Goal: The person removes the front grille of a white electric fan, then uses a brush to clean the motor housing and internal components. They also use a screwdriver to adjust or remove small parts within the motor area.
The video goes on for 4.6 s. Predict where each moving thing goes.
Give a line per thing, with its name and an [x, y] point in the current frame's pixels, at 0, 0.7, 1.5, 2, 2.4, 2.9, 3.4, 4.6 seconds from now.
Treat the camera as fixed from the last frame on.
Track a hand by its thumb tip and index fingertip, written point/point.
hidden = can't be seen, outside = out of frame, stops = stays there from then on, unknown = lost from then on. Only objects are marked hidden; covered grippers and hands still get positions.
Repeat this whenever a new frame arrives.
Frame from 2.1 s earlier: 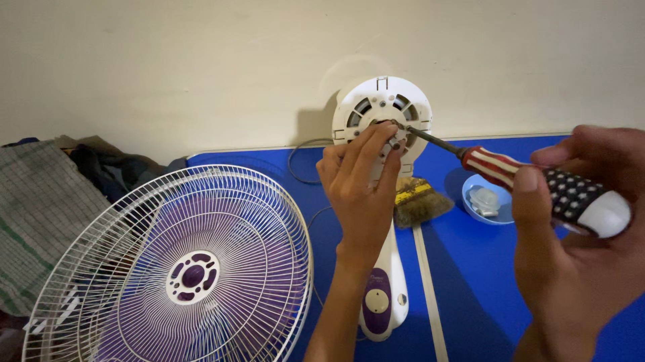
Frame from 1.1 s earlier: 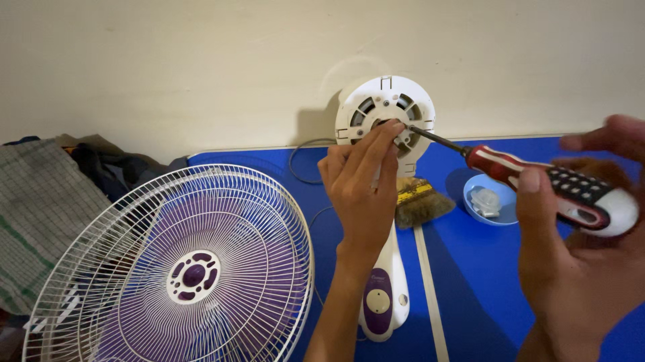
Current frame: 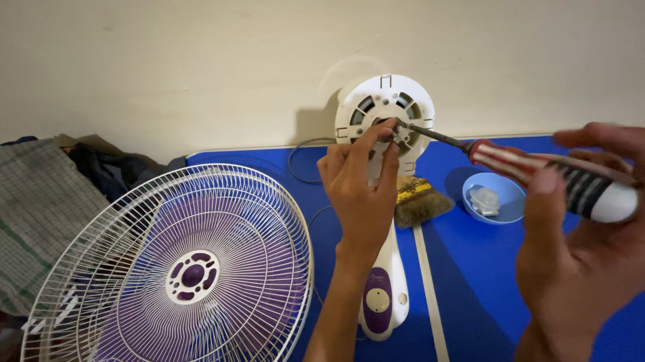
stars-and-stripes screwdriver: [526, 169] [528, 170] [522, 188] [500, 208] [488, 204] [483, 204] [483, 202] [464, 212]
left hand: [396, 149]/[389, 126] [397, 151]/[391, 125] [397, 165]/[401, 126] [410, 174]/[382, 110] [408, 171]/[377, 108] [407, 172]/[376, 110] stops
right hand: [541, 183]/[582, 156] [520, 174]/[588, 142] [513, 174]/[559, 158] [491, 201]/[522, 186] [480, 191]/[500, 180] [478, 190]/[504, 181] [481, 189]/[503, 174] [450, 196]/[470, 196]

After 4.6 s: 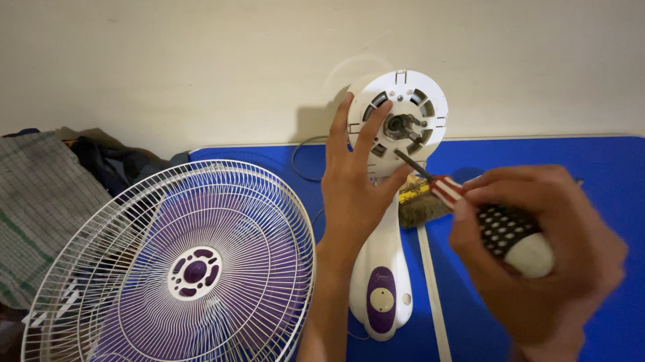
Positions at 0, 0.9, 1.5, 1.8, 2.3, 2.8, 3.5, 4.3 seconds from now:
stars-and-stripes screwdriver: [478, 211] [489, 208] [489, 200] [481, 206] [476, 193] [480, 190] [490, 189] [492, 199]
left hand: [412, 170]/[386, 105] [412, 158]/[343, 97] stops
right hand: [463, 195]/[485, 195] [475, 186]/[505, 180] [491, 202]/[563, 170] [482, 212]/[518, 185] [478, 195]/[498, 182] [484, 205]/[512, 170] [512, 199]/[545, 176] [512, 232]/[545, 163]

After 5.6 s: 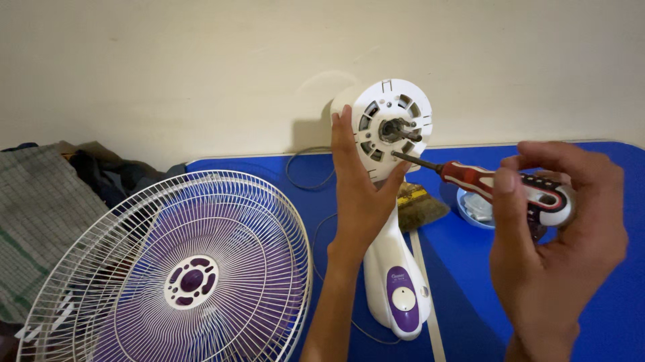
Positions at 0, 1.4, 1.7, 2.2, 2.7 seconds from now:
right hand: [503, 180]/[535, 160] [496, 198]/[538, 162] [492, 180]/[517, 161] [531, 168]/[546, 152] [498, 174]/[538, 153]

